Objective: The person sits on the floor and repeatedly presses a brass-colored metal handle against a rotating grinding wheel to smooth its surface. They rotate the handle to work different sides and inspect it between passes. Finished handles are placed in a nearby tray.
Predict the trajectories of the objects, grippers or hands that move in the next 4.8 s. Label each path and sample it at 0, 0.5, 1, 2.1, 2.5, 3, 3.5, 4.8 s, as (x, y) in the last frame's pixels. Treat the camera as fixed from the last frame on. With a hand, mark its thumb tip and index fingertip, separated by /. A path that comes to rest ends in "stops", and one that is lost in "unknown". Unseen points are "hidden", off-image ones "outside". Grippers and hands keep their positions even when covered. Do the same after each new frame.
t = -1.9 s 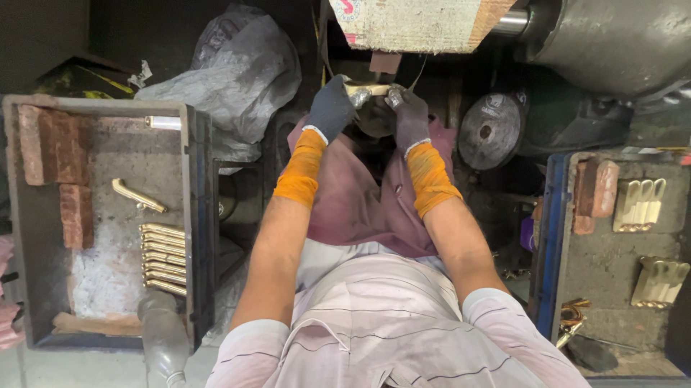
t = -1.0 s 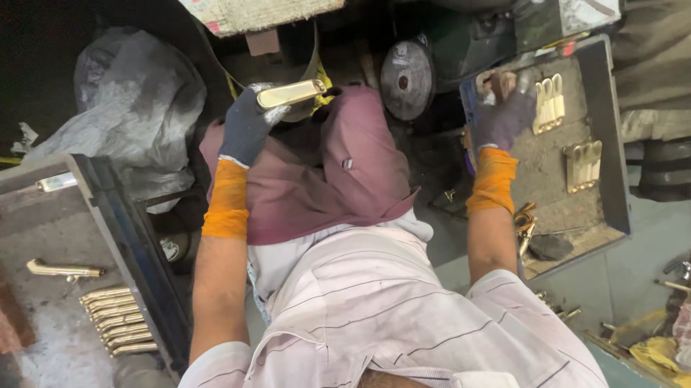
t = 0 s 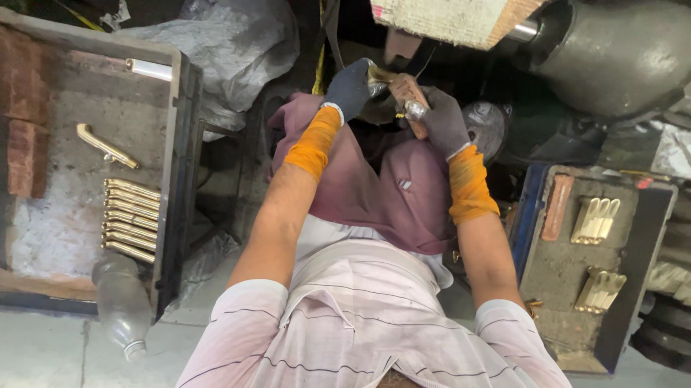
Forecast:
brass door handle: (383, 77) (380, 74) (386, 83) (401, 113) (438, 124) (429, 138) (442, 137) (417, 97)
reddish-brown polishing compound bar: (410, 103) (401, 97) (451, 103) (578, 197) stops
left hand: (381, 86)/(373, 68) (380, 87)/(372, 65) (381, 92)/(372, 74) (393, 124)/(389, 102) (413, 134)/(422, 110) (416, 157)/(413, 145) (394, 132)/(393, 104) (384, 69)/(395, 82)
right hand: (407, 100)/(404, 91) (402, 94)/(402, 84) (447, 106)/(463, 96) (559, 165)/(569, 159) (436, 146)/(420, 135) (388, 182)/(387, 155) (416, 180)/(421, 165) (422, 115)/(429, 98)

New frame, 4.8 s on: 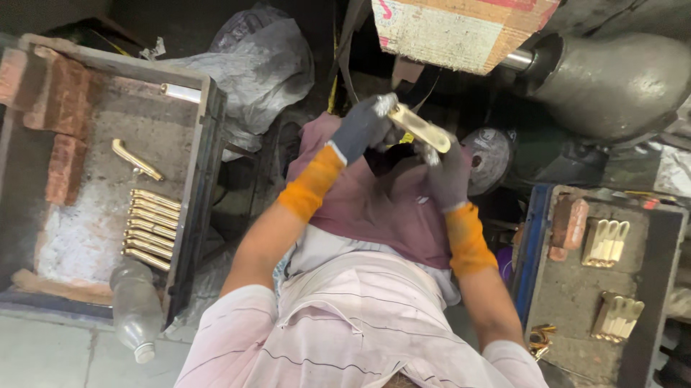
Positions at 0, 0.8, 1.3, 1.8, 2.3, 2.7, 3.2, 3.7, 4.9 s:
brass door handle: (419, 127) (398, 98) (408, 100) (409, 101) (405, 99) (407, 100) (404, 99) (397, 97) (395, 157)
left hand: (388, 100)/(398, 112) (369, 76)/(379, 87) (384, 78)/(390, 93) (387, 83)/(392, 98) (384, 79)/(391, 92) (384, 78)/(392, 91) (380, 75)/(388, 90) (376, 72)/(382, 87) (389, 110)/(406, 119)
right hand: (423, 144)/(430, 128) (407, 107)/(406, 107) (420, 108)/(416, 108) (422, 111)/(418, 113) (420, 110)/(417, 113) (422, 106)/(418, 105) (416, 106)/(412, 106) (410, 104)/(407, 111) (380, 197)/(390, 185)

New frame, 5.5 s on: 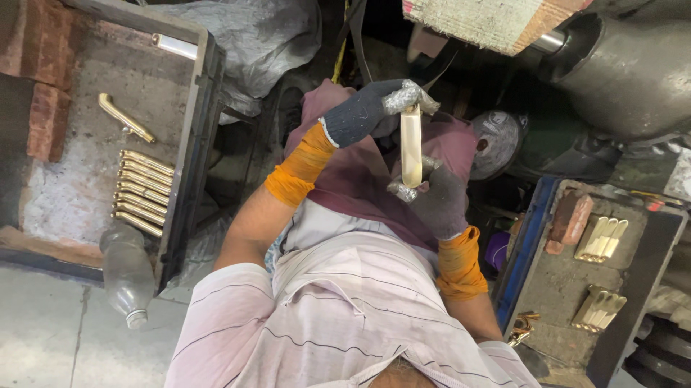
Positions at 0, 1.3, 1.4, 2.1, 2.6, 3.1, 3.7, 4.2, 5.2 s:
brass door handle: (411, 145) (407, 65) (423, 73) (426, 80) (429, 84) (422, 67) (437, 68) (437, 73) (439, 66)
left hand: (394, 78)/(408, 79) (391, 61)/(383, 55) (404, 75)/(398, 66) (430, 79)/(428, 62) (427, 77)/(427, 65) (397, 64)/(397, 52) (429, 72)/(421, 61) (421, 54)/(423, 68) (417, 54)/(419, 57)
right hand: (391, 185)/(411, 161) (420, 79)/(417, 74) (405, 77)/(401, 74) (338, 99)/(333, 95) (357, 83)/(351, 78) (441, 75)/(437, 68) (453, 83)/(450, 80) (455, 78)/(447, 79) (459, 72)/(452, 68)

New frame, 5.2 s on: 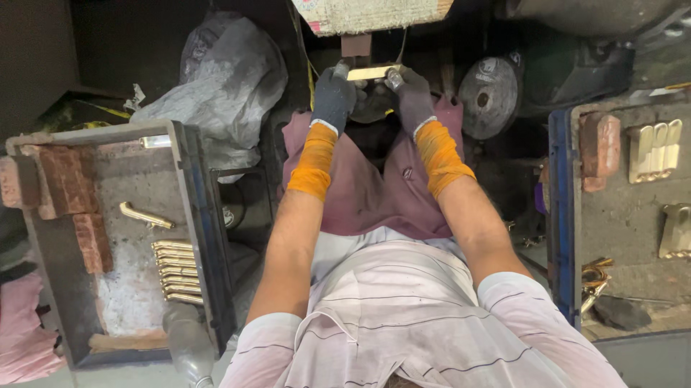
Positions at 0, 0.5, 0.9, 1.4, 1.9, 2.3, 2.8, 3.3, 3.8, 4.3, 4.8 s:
brass door handle: (371, 73) (358, 72) (352, 83) (373, 152) (375, 153) (376, 116) (361, 72) (357, 69) (364, 105) (367, 129) (365, 127)
left hand: (345, 71)/(350, 71) (336, 77)/(338, 68) (318, 67)/(333, 71) (361, 107)/(383, 100) (363, 106)/(385, 97) (351, 70)/(375, 75) (351, 69)/(364, 67) (353, 75)/(360, 65) (347, 89)/(343, 63) (353, 86)/(366, 84) (351, 82)/(365, 86)
right hand: (391, 73)/(385, 70) (377, 73)/(374, 74) (374, 91)/(371, 87) (359, 192)/(368, 165) (358, 199)/(367, 167) (362, 153)/(376, 136) (342, 81)/(365, 91) (344, 74)/(365, 81) (355, 137)/(371, 132) (360, 166)/(372, 153) (354, 164)/(365, 148)

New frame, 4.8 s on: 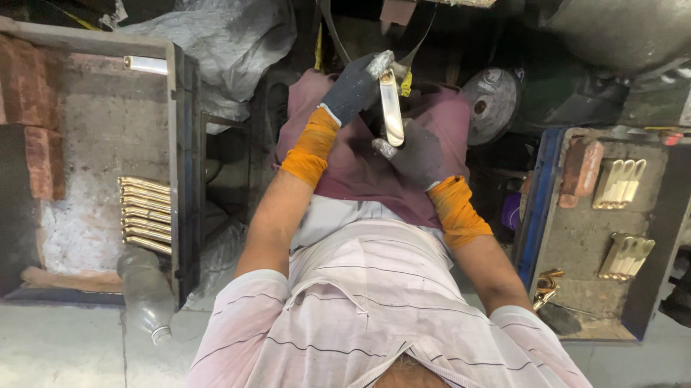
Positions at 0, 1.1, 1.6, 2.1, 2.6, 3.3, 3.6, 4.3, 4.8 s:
brass door handle: (391, 108) (387, 55) (394, 55) (394, 53) (386, 76) (426, 123) (431, 126) (448, 116) (456, 116)
left hand: (383, 59)/(395, 66) (373, 49)/(387, 46) (381, 53)/(386, 45) (374, 55)/(387, 49) (357, 38)/(379, 54) (397, 85)/(411, 82) (415, 91)/(425, 86) (409, 131)/(417, 113) (439, 147)/(444, 126)
right hand: (377, 142)/(390, 129) (371, 49)/(393, 61) (377, 48)/(395, 60) (377, 44)/(391, 45) (379, 96)/(391, 100) (427, 153)/(434, 122) (431, 151)/(439, 116) (457, 139)/(464, 112) (480, 122)/(450, 97)

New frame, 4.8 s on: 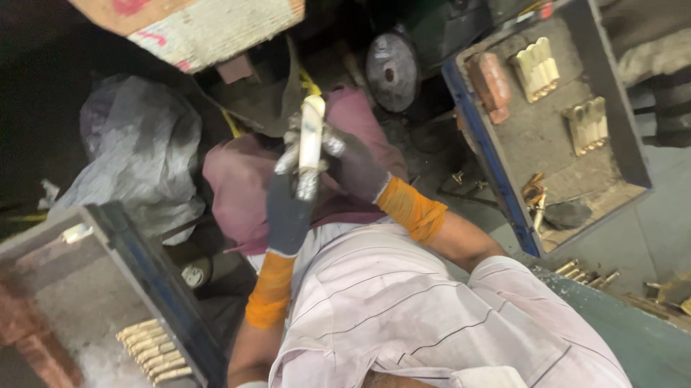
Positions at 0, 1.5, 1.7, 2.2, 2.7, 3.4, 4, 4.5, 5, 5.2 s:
brass door handle: (311, 134) (288, 194) (290, 192) (275, 163) (267, 100) stops
left hand: (316, 165)/(312, 145) (264, 164)/(280, 146) (265, 166)/(281, 146) (242, 132)/(269, 117) (257, 91)/(265, 90) (254, 86)/(258, 99) (253, 86)/(260, 93) (249, 90)/(257, 87) stops
right hand: (327, 131)/(296, 123) (312, 241)/(277, 183) (312, 236)/(282, 183) (286, 211)/(259, 173) (256, 107)/(238, 105) (261, 99)/(250, 98) (263, 101)/(250, 99) (252, 110)/(243, 104) (255, 99)/(240, 98) (258, 99)/(241, 96)

